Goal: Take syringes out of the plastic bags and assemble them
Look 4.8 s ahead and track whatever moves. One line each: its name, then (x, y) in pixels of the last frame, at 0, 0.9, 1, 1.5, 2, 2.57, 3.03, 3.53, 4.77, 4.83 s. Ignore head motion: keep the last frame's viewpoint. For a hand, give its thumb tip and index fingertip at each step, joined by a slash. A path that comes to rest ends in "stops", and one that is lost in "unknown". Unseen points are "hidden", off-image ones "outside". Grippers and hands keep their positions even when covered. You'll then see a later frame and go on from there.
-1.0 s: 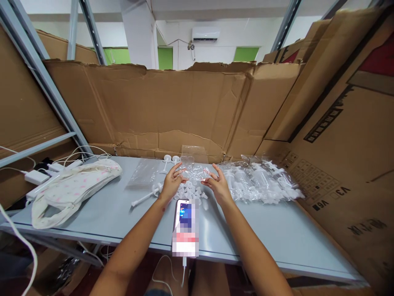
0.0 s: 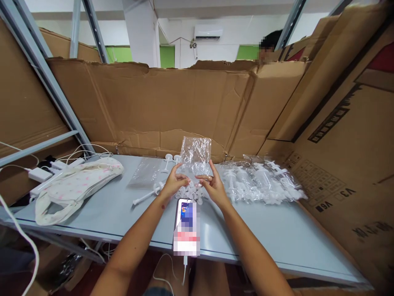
clear plastic bag: (195, 158) (196, 160) (196, 158) (198, 157) (198, 155) (166, 150) (146, 169) stops
clear syringe barrel: (160, 188) (160, 188) (160, 188) (160, 188) (160, 188) (160, 188) (160, 188) (160, 188) (169, 171) (173, 170)
white syringe plunger: (144, 197) (144, 197) (144, 197) (144, 197) (144, 197) (144, 197) (144, 197) (144, 197) (136, 184) (141, 178)
small white syringe cap: hidden hidden hidden hidden hidden (179, 177) (179, 177) (179, 177) (184, 166) (188, 166)
left hand: (192, 180)/(183, 164) (185, 175)/(181, 160) (184, 175)/(181, 160) (182, 174)/(180, 161) (181, 172)/(180, 168) (152, 161)/(151, 159) (131, 175)/(131, 176) unknown
right hand: (200, 180)/(211, 161) (205, 180)/(204, 164) (204, 181)/(204, 164) (206, 181)/(206, 162) (206, 181)/(207, 161) (206, 178)/(209, 161) (205, 178)/(207, 163) (206, 178)/(206, 165) stops

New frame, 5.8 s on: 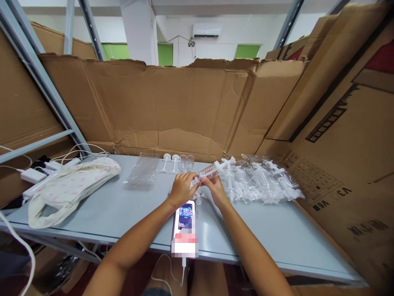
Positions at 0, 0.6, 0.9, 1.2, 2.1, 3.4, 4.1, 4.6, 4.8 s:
white syringe plunger: (226, 164) (226, 163) (227, 163) (225, 169) (223, 171) (223, 171) (227, 174) (226, 169) (226, 170)
left hand: (199, 184)/(198, 178) (197, 184)/(199, 190) (197, 183)/(197, 188) (196, 184)/(194, 179) (196, 184)/(195, 187) (195, 183)/(192, 184) (193, 176)/(195, 193) (194, 183)/(194, 179) (193, 179)/(192, 186)
right hand: (203, 177)/(204, 174) (203, 180)/(202, 180) (203, 179)/(202, 179) (198, 179)/(199, 181) (205, 173)/(206, 180) (203, 175)/(202, 181) (208, 186)/(204, 173) (206, 178)/(205, 169) (205, 179)/(204, 169)

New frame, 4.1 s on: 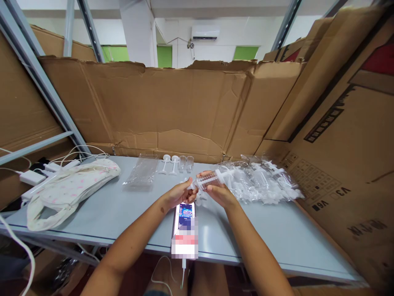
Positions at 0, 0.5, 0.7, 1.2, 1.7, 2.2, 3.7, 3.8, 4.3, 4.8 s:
small white syringe cap: (193, 185) (191, 181) (191, 180) (190, 179) (191, 178) (189, 177) (187, 174) (186, 172) (178, 175) hidden
left hand: (192, 177)/(194, 194) (194, 184)/(194, 180) (192, 180)/(192, 187) (197, 182)/(192, 178) (193, 178)/(194, 180) (193, 177)/(189, 182) (186, 173)/(187, 179) (186, 174)/(186, 176) (177, 179)/(181, 176) (172, 183)/(178, 182)
right hand: (207, 187)/(203, 174) (206, 179)/(204, 170) (205, 180)/(204, 170) (207, 179)/(206, 168) (206, 178)/(205, 170) (208, 176)/(206, 170) (207, 177)/(204, 172) (208, 176)/(205, 172) stops

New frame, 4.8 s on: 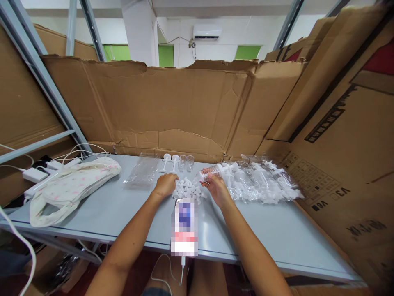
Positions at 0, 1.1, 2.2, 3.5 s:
clear syringe barrel: (211, 173) (195, 188) (195, 184) (197, 184)
white syringe plunger: (228, 169) (186, 174) (183, 170) (171, 157)
left hand: (173, 181)/(179, 180) (190, 177)/(196, 170) (180, 166)/(184, 166) (177, 158)/(171, 153)
right hand: (209, 173)/(205, 171) (197, 183)/(189, 190) (191, 185)/(191, 186) (193, 183)/(195, 186)

